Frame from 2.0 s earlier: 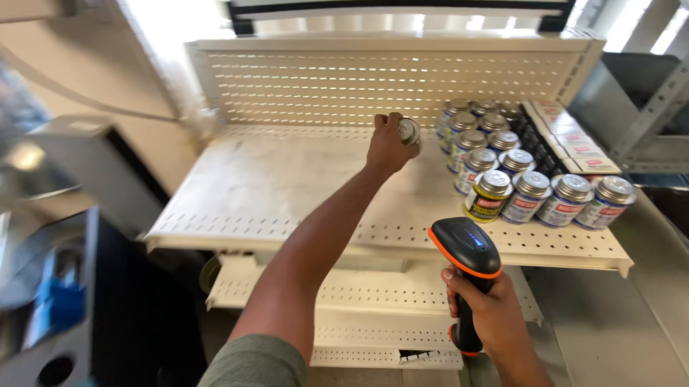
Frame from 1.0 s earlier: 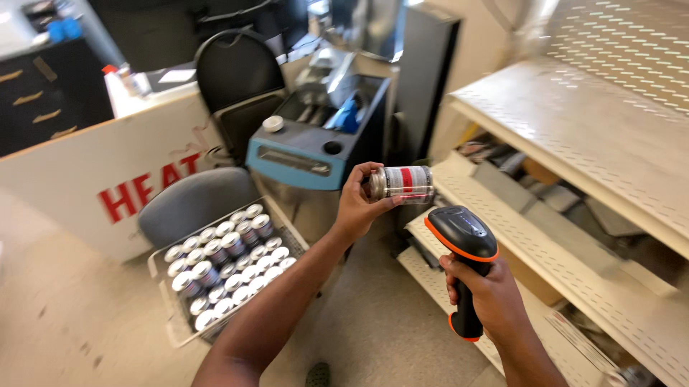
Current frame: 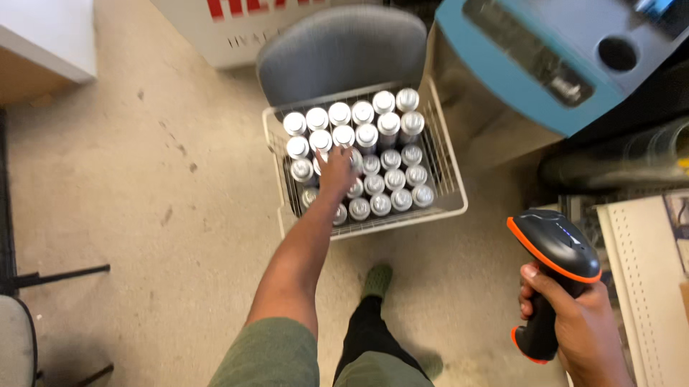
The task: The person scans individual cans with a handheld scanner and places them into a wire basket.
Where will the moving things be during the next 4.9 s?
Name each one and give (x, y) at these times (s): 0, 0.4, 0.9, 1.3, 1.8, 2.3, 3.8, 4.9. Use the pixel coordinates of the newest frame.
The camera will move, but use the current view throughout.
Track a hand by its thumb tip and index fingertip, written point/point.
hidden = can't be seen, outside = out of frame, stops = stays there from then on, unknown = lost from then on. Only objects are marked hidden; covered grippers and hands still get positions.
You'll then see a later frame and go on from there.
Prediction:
black and orange barcode scanner: (553, 263) (533, 257) (548, 279) outside outside outside outside (492, 221)
left hand: (358, 170)/(351, 147) (344, 169)/(347, 149) (407, 176)/(400, 154) (627, 223)/(633, 189) outside outside outside (365, 157)/(375, 133)
right hand: (525, 269)/(528, 279) (508, 264)/(508, 269) (523, 285)/(521, 289) outside outside outside outside (467, 229)/(469, 237)

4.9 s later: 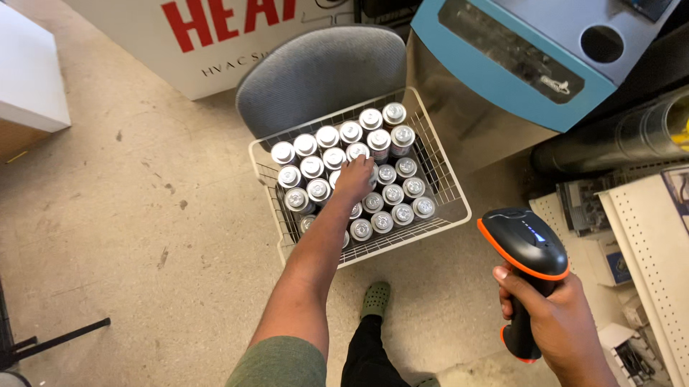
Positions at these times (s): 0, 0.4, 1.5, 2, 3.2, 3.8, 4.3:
black and orange barcode scanner: (524, 261) (527, 254) outside outside outside outside outside
metal can with yellow label: (366, 172) (365, 177) (352, 173) stops
metal can with white, blue and red label: outside outside outside outside outside outside (630, 250)
left hand: (366, 185)/(372, 158) (360, 188)/(369, 164) outside outside outside outside (645, 278)/(639, 227)
right hand: (498, 272)/(501, 280) (501, 265)/(505, 275) outside outside outside outside outside

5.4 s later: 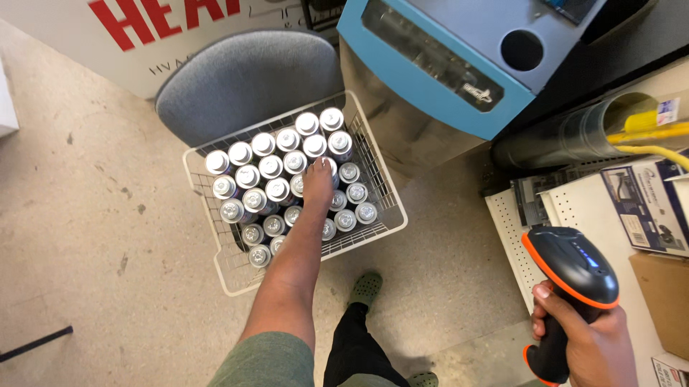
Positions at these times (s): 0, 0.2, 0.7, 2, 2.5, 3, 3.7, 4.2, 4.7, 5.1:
black and orange barcode scanner: (571, 283) (597, 311) outside outside outside outside (645, 348) (549, 275) (571, 296) outside
metal can with white, blue and red label: hidden hidden hidden outside outside outside (371, 159) (354, 158) (349, 163) (349, 163)
left hand: (323, 180)/(325, 160) (318, 190)/(327, 164) outside outside outside outside (381, 170)/(369, 135) (362, 173)/(351, 143) (361, 178)/(355, 151) (484, 173)/(484, 151)
right hand: (539, 286)/(539, 300) (562, 314)/(557, 323) outside outside outside outside (605, 345)/(596, 358) (518, 277)/(524, 285) (542, 298)/(540, 308) outside

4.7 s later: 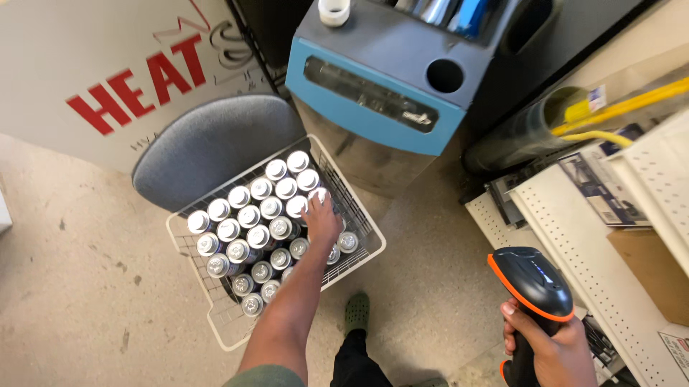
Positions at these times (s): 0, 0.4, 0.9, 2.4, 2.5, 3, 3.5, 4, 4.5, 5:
black and orange barcode scanner: (531, 299) outside outside outside outside outside outside outside (341, 372) (345, 379)
metal can with white, blue and red label: outside outside outside outside outside outside (492, 343) (245, 283) stops
left hand: (337, 217)/(327, 192) (435, 197)/(429, 178) outside outside outside outside (501, 369)/(482, 316) (254, 289)/(232, 271) (252, 290)/(225, 275) (253, 293)/(223, 273)
right hand: (506, 306)/(508, 315) outside outside outside outside outside outside outside (321, 384)/outside outside

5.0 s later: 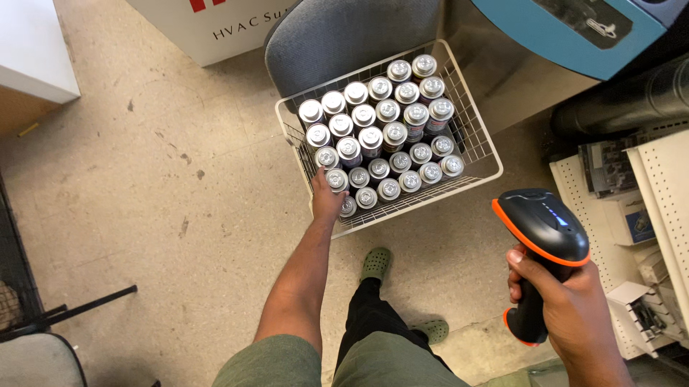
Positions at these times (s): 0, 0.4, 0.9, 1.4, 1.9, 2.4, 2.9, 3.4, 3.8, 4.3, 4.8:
black and orange barcode scanner: (540, 245) (650, 310) outside outside outside outside outside outside outside outside (664, 179)
metal can with white, blue and red label: outside outside outside outside outside outside outside outside outside (473, 166) (364, 170)
left hand: (347, 192)/(322, 167) (367, 178)/(350, 157) outside outside outside outside outside outside outside (469, 183)/(462, 144) (364, 186)/(363, 154)
right hand: (512, 257)/(513, 257) (610, 318)/(609, 317) outside outside outside outside outside outside outside outside (624, 191)/(628, 197)

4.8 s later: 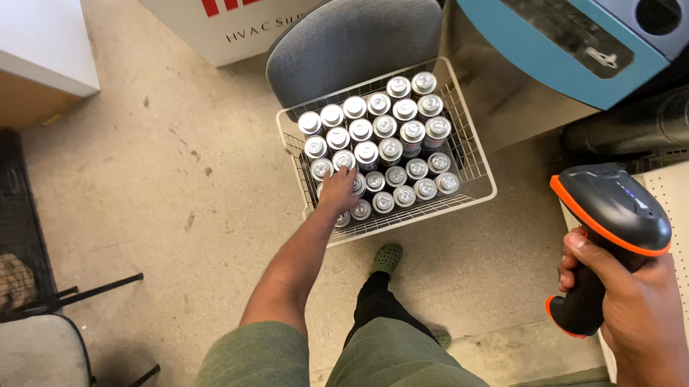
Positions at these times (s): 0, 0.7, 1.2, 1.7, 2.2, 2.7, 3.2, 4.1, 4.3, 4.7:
black and orange barcode scanner: (607, 228) (567, 230) outside outside outside outside outside outside (661, 355) (612, 267)
metal can with white, blue and red label: outside outside outside outside outside outside outside (623, 218) (569, 184) (401, 160)
left hand: (355, 198)/(355, 167) (348, 193)/(358, 163) (433, 196)/(432, 166) outside outside unknown
right hand: (571, 236)/(575, 242) (533, 239)/(537, 244) (655, 360)/(656, 359) outside outside outside outside outside (619, 358)/(615, 356) (573, 269)/(575, 273)

